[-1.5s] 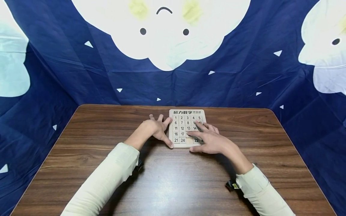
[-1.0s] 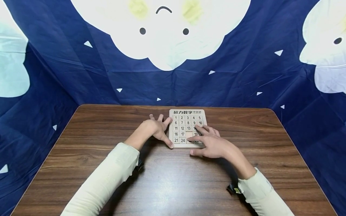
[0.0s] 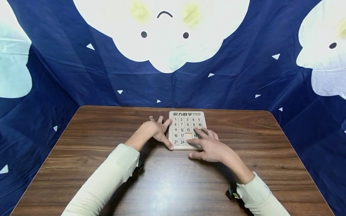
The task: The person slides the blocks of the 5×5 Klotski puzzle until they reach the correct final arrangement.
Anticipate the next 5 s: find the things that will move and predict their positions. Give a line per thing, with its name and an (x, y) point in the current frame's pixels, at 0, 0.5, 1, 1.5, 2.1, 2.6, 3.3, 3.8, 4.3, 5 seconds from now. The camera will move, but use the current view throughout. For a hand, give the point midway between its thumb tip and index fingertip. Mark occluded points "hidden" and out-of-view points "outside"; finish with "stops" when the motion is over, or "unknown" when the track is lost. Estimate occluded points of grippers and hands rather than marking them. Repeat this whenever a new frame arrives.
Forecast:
right hand: (184, 148) (192, 142) (190, 144) (192, 148) (191, 143) (191, 143) (191, 143) (190, 143) (190, 146) (189, 144)

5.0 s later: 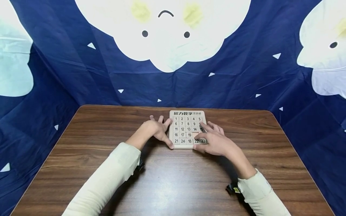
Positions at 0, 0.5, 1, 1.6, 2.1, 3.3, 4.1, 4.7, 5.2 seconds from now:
number tile 18: (190, 141) (190, 141) (189, 135) (189, 135) (189, 135) (189, 135) (195, 135) stops
number tile 19: (189, 135) (196, 135) (196, 135) (195, 136) (195, 136) (202, 135) hidden hidden hidden
number tile 22: (196, 141) (196, 141) (196, 141) (193, 141) (190, 141) (189, 141) (189, 141) (189, 142) (186, 135)
right hand: (190, 143) (189, 141) (184, 142) (181, 148) (190, 147) (194, 141) (190, 142) (183, 149) (180, 148)

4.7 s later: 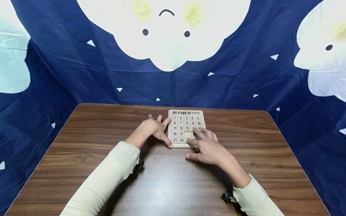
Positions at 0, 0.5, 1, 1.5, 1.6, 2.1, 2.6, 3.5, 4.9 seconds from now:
number tile 16: (175, 134) (175, 134) (175, 134) (175, 134) (175, 134) (175, 134) (175, 134) (175, 134) (182, 134)
number tile 17: (181, 134) (181, 134) (181, 134) (182, 140) (182, 140) (182, 139) (182, 140) (189, 140) (189, 140)
number tile 22: (188, 140) (187, 133) (187, 133) (187, 133) (187, 133) (187, 133) (187, 133) (182, 139) (182, 140)
number tile 24: (182, 140) (183, 140) (188, 140) (189, 138) (189, 137) (189, 134) stops
right hand: (182, 148) (179, 147) (183, 145) (179, 146) (180, 145) (181, 144) (179, 146) (179, 147) (176, 143)

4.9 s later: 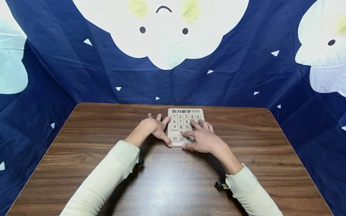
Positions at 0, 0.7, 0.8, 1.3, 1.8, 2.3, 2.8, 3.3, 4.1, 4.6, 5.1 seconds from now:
number tile 22: (182, 139) (178, 139) (175, 139) stops
right hand: (176, 142) (175, 147) (174, 146) (178, 145) (183, 142) (183, 137) (189, 138) stops

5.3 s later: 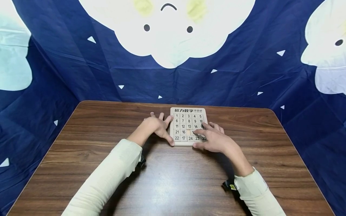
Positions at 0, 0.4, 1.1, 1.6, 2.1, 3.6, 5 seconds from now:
right hand: (189, 138) (186, 139) (190, 143) (186, 145) (179, 147) (179, 145) (174, 146)

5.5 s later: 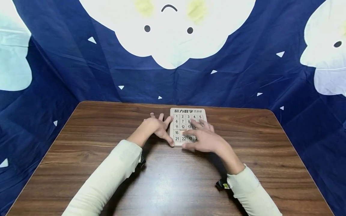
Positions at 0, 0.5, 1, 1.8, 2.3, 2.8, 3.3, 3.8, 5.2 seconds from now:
number tile 17: (190, 139) (191, 138) (187, 133) (187, 133) (187, 133) (187, 133) (187, 133) (178, 133) (177, 133)
number tile 21: (177, 139) (177, 139) (177, 139) (177, 139) (177, 139) (181, 139) (184, 139) (188, 139) (188, 139)
right hand: (178, 141) (184, 143) (180, 144) (183, 143) (185, 143) (175, 147) (172, 147) (178, 140) (182, 142)

